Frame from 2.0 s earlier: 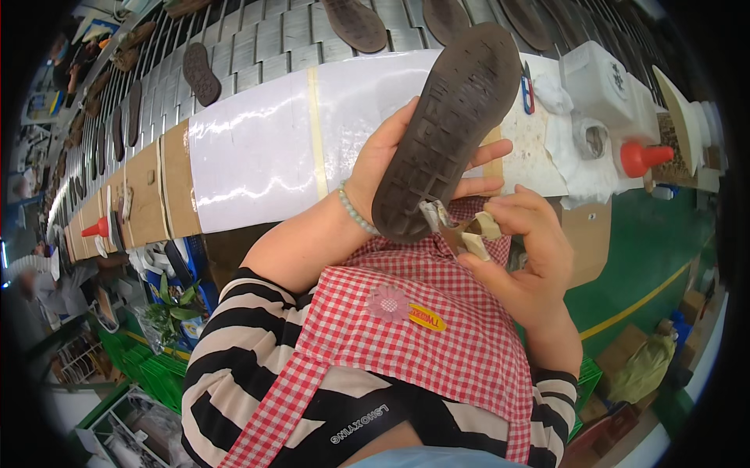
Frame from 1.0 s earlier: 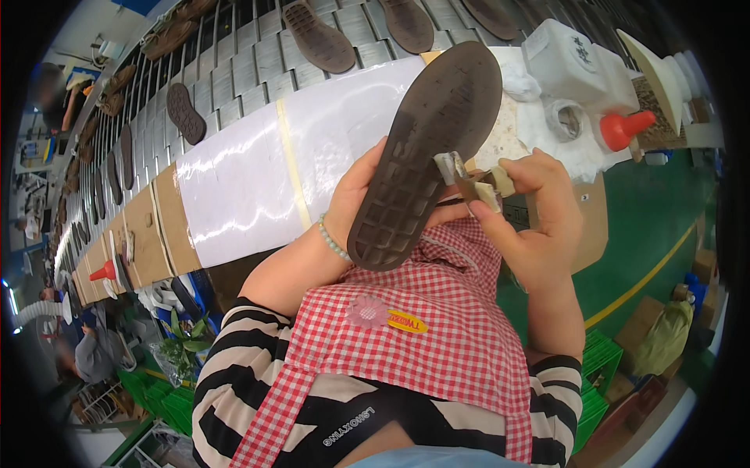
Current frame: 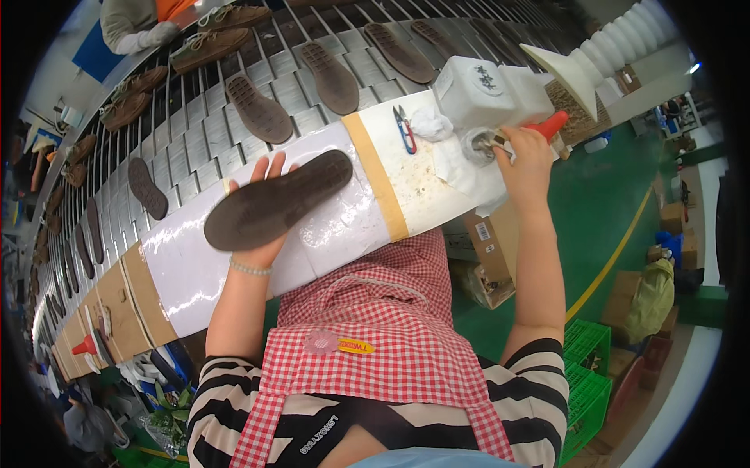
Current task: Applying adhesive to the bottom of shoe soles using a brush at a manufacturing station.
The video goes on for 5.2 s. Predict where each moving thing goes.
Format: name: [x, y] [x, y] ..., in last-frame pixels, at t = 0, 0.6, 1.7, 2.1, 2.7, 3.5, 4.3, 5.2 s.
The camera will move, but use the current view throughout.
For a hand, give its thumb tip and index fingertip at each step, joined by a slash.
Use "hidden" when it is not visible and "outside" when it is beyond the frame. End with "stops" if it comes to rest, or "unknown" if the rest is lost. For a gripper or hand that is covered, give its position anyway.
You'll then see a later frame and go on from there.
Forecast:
small adhesive brush with taped handle: [496, 143] [517, 159] [337, 271] [341, 285] [364, 276] [368, 269] [402, 224] [351, 243]
brown rubber shoe sole: [279, 201] [307, 212] [350, 203] [357, 217] [363, 222] [343, 194] [354, 197] [360, 208]
left hand: [230, 182]/[261, 155] [260, 205]/[319, 192] [327, 197]/[357, 176] [330, 202]/[367, 194] [340, 202]/[381, 193] [300, 184]/[366, 169] [308, 201]/[365, 186] [330, 218]/[367, 196]
right hand: [498, 149]/[505, 128] [523, 160]/[529, 145] [370, 276]/[342, 258] [372, 293]/[348, 287] [397, 289]/[376, 284] [384, 283]/[391, 247] [417, 239]/[424, 207] [372, 253]/[367, 222]

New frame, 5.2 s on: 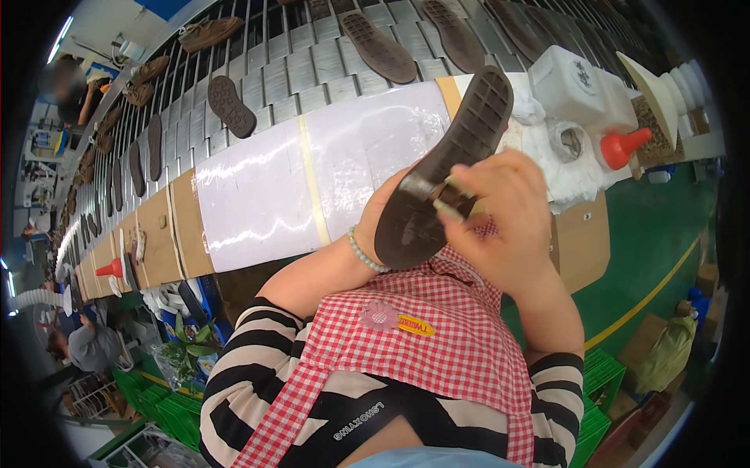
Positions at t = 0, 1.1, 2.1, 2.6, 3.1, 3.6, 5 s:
small adhesive brush with taped handle: [436, 195] [505, 139] [622, 162] [586, 150] [604, 161] [486, 167] [420, 252]
brown rubber shoe sole: [448, 164] [383, 134] [315, 84] stops
brown rubber shoe sole: [231, 106] [231, 106] [234, 103] [270, 110] [412, 165] [445, 189] [435, 175]
left hand: [415, 166]/[457, 153] [377, 127]/[403, 103] [236, 114]/[225, 109] [244, 112]/[281, 77] [391, 148]/[438, 145] [425, 183]/[469, 185] [427, 165]/[461, 164]
right hand: [453, 212]/[461, 175] [520, 165]/[529, 120] [625, 172]/[638, 149] [585, 156]/[592, 137] [609, 175]/[619, 149] [510, 192]/[502, 154] [453, 260]/[435, 237]

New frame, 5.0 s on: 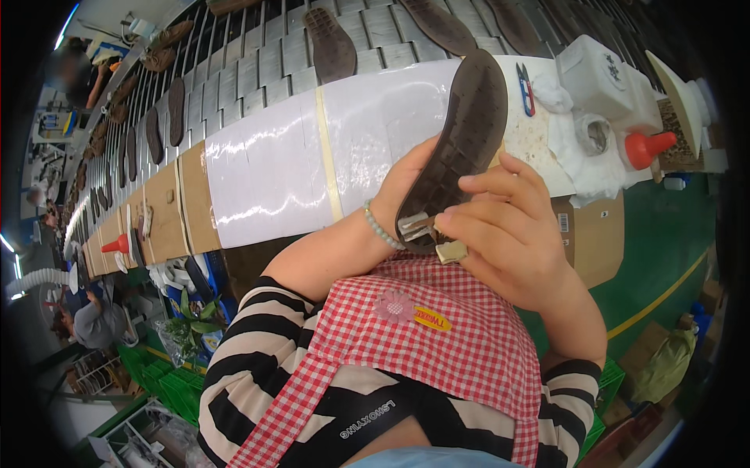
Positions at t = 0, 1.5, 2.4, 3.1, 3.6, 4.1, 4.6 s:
small adhesive brush with taped handle: [434, 232] [485, 202] [540, 164] [609, 140] [620, 169] [462, 178] [434, 198]
brown rubber shoe sole: [457, 150] [465, 139] [479, 156] [392, 145] [389, 155] [437, 140] [435, 148]
left hand: [445, 136]/[482, 139] [429, 120]/[486, 117] [422, 146]/[484, 157] [325, 93]/[375, 73] [359, 127]/[412, 119] [418, 112]/[471, 112] [417, 115]/[464, 115]
right hand: [467, 243]/[451, 218] [494, 229]/[517, 193] [554, 184]/[578, 150] [609, 146]/[621, 129] [626, 176]/[634, 162] [486, 198]/[488, 157] [461, 217]/[452, 183]

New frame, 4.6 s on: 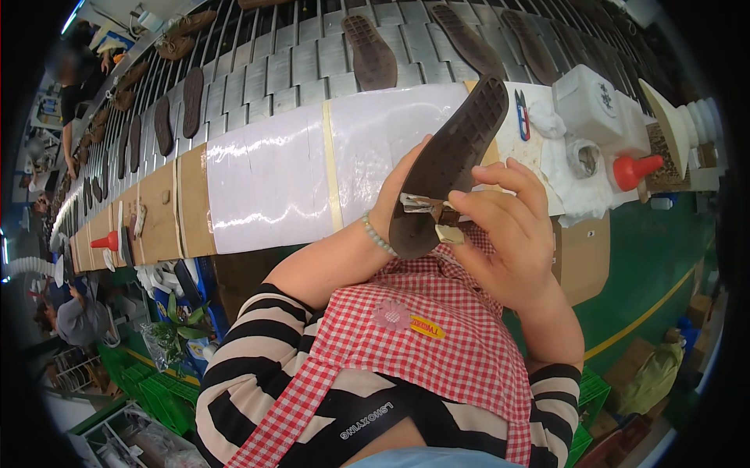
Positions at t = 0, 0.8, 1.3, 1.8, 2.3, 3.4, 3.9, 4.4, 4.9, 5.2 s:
small adhesive brush with taped handle: [438, 213] [426, 233] [432, 248] [454, 227] [477, 220] [538, 161] [532, 180] [512, 183] [573, 197] [633, 209]
brown rubber shoe sole: [449, 164] [448, 168] [447, 173] [443, 146] [449, 147] [456, 167] [371, 126] [340, 59] stops
brown rubber shoe sole: [192, 102] [192, 102] [192, 102] [192, 102] [192, 102] [192, 102] [192, 102] [192, 102] [208, 83] [215, 44]
left hand: [424, 135]/[468, 137] [438, 140]/[472, 140] [450, 147]/[480, 141] [424, 113]/[472, 109] [432, 125]/[487, 126] [430, 136]/[487, 140] [343, 103]/[388, 86] [285, 57]/[291, 53] [227, 101]/[213, 98] [199, 92]/[231, 62]
right hand: [461, 232]/[457, 199] [458, 248]/[443, 219] [465, 261]/[449, 241] [461, 245]/[479, 212] [487, 235]/[510, 205] [540, 187]/[568, 161] [536, 200]/[563, 172] [514, 202]/[537, 172] [571, 220]/[595, 193] [631, 221]/[650, 204]

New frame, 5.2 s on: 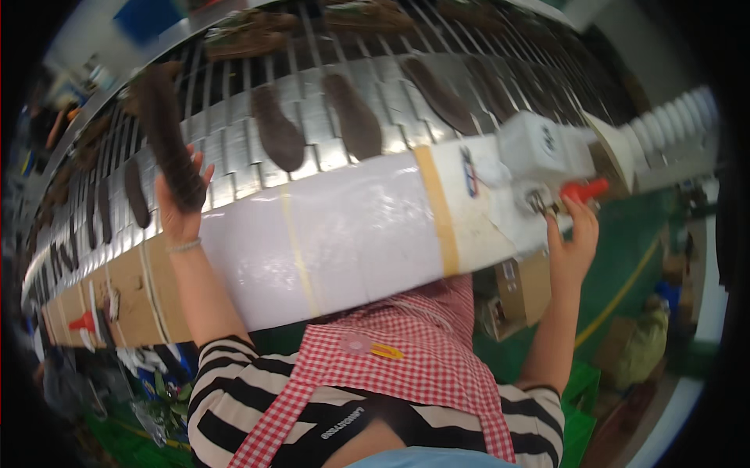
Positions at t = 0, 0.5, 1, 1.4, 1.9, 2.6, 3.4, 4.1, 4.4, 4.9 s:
small adhesive brush with taped handle: [551, 208] [516, 182] [526, 197] [422, 204] [391, 238] [368, 293] [391, 284] [414, 248] [430, 230] [462, 196]
brown rubber shoe sole: [169, 138] [289, 184] [346, 217] [380, 226] [385, 225] [376, 222] [368, 211] [385, 216] [391, 219] [392, 226]
left hand: [154, 177]/[178, 146] [245, 194]/[283, 166] [321, 210]/[354, 201] [352, 232]/[386, 228] [360, 230]/[399, 228] [363, 220]/[394, 217] [352, 206]/[395, 197] [359, 221]/[401, 211] [363, 228]/[404, 219] [358, 230]/[400, 224]
right hand: [552, 219]/[566, 198] [518, 188]/[526, 170] [528, 206]/[536, 187] [448, 223]/[441, 190] [418, 250]/[403, 225] [395, 298]/[379, 287] [402, 301]/[412, 264] [427, 266]/[433, 233] [440, 247]/[453, 217] [471, 209]/[483, 183]

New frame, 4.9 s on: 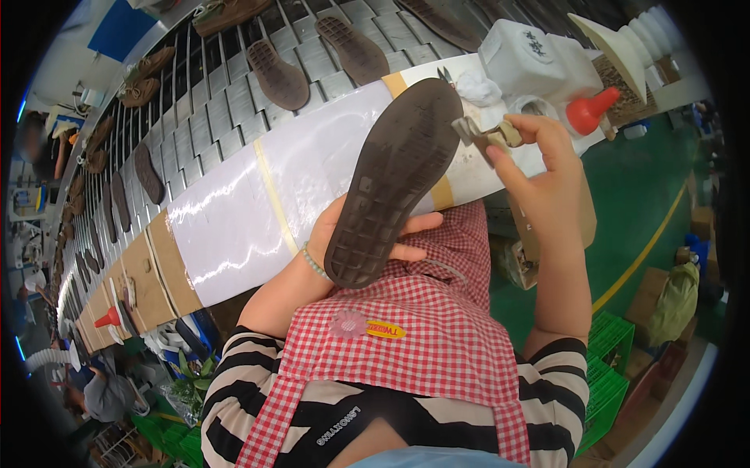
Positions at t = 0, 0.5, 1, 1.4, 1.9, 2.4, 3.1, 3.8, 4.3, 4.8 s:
small adhesive brush with taped handle: [485, 137] [553, 119] [556, 132] [376, 207] [365, 220] [367, 253] [376, 253] [380, 224] [409, 195] [426, 167]
brown rubber shoe sole: [393, 181] [307, 159] [343, 177] [364, 156] [371, 156] [368, 165] [371, 165] [346, 138] [356, 143] [370, 150]
left hand: [360, 181]/[410, 171] [257, 143]/[288, 114] [300, 161]/[360, 150] [331, 145]/[381, 127] [338, 146]/[386, 130] [343, 146]/[392, 132] [345, 146]/[389, 132] [327, 130]/[363, 108] [345, 145]/[379, 122] [402, 177]/[397, 144]
right hand: [496, 154]/[511, 122] [554, 125]/[562, 104] [561, 140]/[569, 121] [404, 219]/[391, 185] [391, 236]/[378, 208] [398, 262]/[371, 239] [410, 260]/[385, 242] [393, 242]/[398, 201] [424, 206]/[440, 171] [434, 190]/[450, 155]

